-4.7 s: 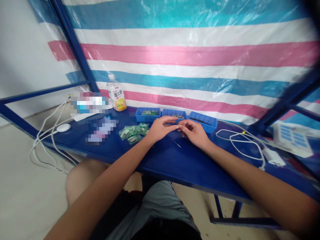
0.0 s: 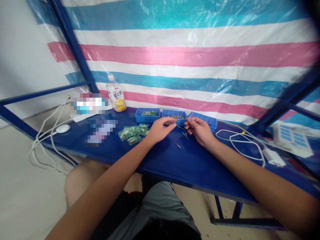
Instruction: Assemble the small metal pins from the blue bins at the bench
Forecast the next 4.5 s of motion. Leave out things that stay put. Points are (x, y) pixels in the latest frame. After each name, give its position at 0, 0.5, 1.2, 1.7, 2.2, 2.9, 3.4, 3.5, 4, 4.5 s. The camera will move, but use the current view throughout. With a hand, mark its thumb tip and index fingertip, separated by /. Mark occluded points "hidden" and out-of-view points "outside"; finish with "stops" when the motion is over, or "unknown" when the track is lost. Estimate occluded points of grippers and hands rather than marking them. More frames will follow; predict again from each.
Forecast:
small metal pin: (189, 116) (182, 117) hidden hidden hidden hidden hidden hidden hidden hidden
left hand: (176, 125)/(177, 122) (176, 125)/(178, 123) (175, 124)/(177, 123) (174, 125)/(177, 124) (177, 129)/(179, 129) (177, 128)/(180, 122) (175, 128)/(178, 125) (174, 128)/(177, 126) (175, 129)/(178, 129) (176, 126)/(178, 120)
right hand: (187, 119)/(187, 121) (180, 119)/(181, 123) (175, 140)/(170, 140) (179, 142)/(173, 142) (179, 128)/(181, 123) (182, 127)/(180, 123) (177, 131)/(176, 127) (178, 129)/(178, 125) (180, 126)/(179, 125) (176, 131)/(177, 133)

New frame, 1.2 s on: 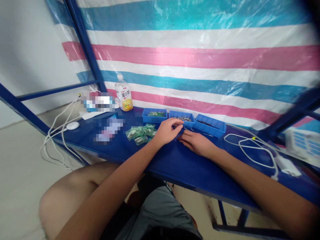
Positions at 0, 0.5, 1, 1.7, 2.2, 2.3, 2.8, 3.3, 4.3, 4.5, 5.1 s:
small metal pin: hidden hidden hidden hidden hidden hidden hidden (183, 126) (188, 121) (187, 121) hidden
left hand: (182, 126)/(185, 125) (182, 127)/(185, 125) (184, 131)/(186, 131) (184, 129)/(187, 124) (182, 129)/(185, 126) (182, 130)/(184, 128) (182, 131)/(185, 131) (184, 128)/(185, 121) (181, 123)/(181, 118) (178, 124)/(181, 119) (178, 125)/(182, 121)
right hand: (182, 142)/(176, 142) (185, 143)/(179, 144) (187, 130)/(188, 124) (189, 129)/(188, 125) (184, 132)/(184, 129) (185, 131)/(185, 127) (187, 128)/(186, 127) (183, 132)/(184, 135) (187, 124)/(185, 127) (187, 120)/(187, 125) (188, 134)/(189, 133)

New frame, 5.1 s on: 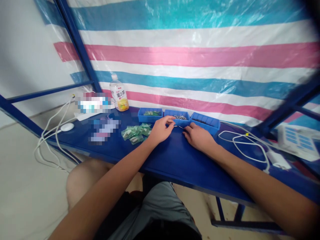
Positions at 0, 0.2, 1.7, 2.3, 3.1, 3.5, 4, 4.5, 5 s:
left hand: (174, 124)/(177, 120) (174, 124)/(177, 120) (179, 127)/(180, 126) (178, 129)/(180, 127) (177, 129)/(177, 124) (178, 128)/(179, 117) (178, 128)/(184, 125) (178, 129)/(181, 126) (178, 132)/(178, 129)
right hand: (184, 133)/(185, 131) (184, 134)/(180, 133) (184, 129)/(181, 125) (180, 132)/(179, 128) (181, 130)/(179, 126) (183, 133)/(177, 123) (182, 130)/(182, 129) (180, 133)/(178, 129) (181, 130)/(181, 130)

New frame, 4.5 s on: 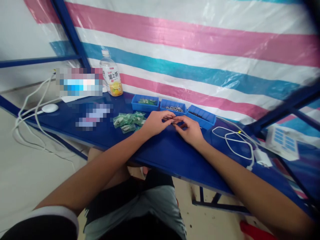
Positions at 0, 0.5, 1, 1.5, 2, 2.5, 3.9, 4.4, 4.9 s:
left hand: (172, 121)/(176, 118) (172, 124)/(172, 122) (172, 119)/(176, 109) (177, 118)/(178, 118) (176, 121)/(176, 119) (168, 124)/(171, 121) (171, 118)/(173, 117) (173, 124)/(171, 119) (173, 124)/(171, 118)
right hand: (174, 125)/(172, 121) (175, 122)/(175, 123) (175, 122)/(174, 121) (177, 120)/(174, 126) (176, 123)/(173, 124) (183, 110)/(180, 119) (177, 118)/(178, 114) (174, 122)/(175, 113) (174, 122)/(175, 113)

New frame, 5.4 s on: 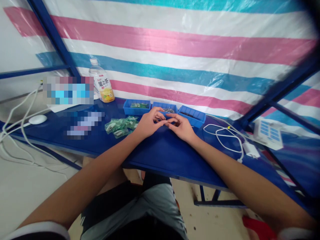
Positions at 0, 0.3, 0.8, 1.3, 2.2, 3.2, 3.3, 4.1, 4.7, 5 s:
pile of green plastic packets: (121, 126) (121, 126) (121, 126) (121, 126) (121, 126) (121, 126) (121, 126) (151, 129) (155, 128) (152, 132)
left hand: (167, 122)/(165, 112) (166, 123)/(168, 117) (165, 123)/(169, 113) (163, 119)/(165, 117) (168, 121)/(168, 120) (161, 118)/(163, 118) (157, 116)/(158, 116) (156, 135)/(153, 123) (160, 123)/(164, 116) (170, 113)/(175, 112)
right hand: (166, 124)/(166, 116) (170, 122)/(167, 110) (169, 121)/(168, 119) (166, 124)/(165, 117) (168, 122)/(167, 124) (171, 114)/(172, 122) (171, 117)/(172, 124) (170, 119)/(171, 125) (160, 140)/(156, 131) (162, 136)/(159, 133)

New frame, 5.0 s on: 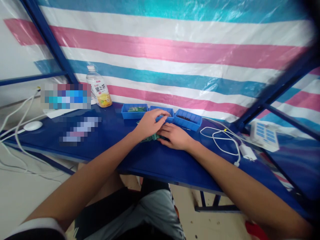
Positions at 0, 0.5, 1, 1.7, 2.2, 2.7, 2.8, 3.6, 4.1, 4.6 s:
small green plastic packet: hidden (164, 121) (163, 120) (164, 120) (168, 123) (166, 122) (166, 124) (162, 119) (162, 121) (137, 109)
left hand: (166, 118)/(171, 117) (164, 123)/(165, 114) (162, 124)/(165, 113) (163, 125)/(165, 115) (166, 122)/(170, 117) (164, 123)/(166, 123) (165, 125)/(166, 122) (164, 123)/(164, 115) (166, 126)/(166, 118) (142, 107)/(146, 103)
right hand: (159, 140)/(156, 137) (168, 121)/(167, 124) (165, 126)/(167, 122) (165, 126)/(168, 122) (169, 125)/(168, 122) (166, 124)/(169, 121) (166, 124)/(171, 123) (166, 124)/(169, 122) (163, 129)/(165, 124) (162, 132)/(159, 127)

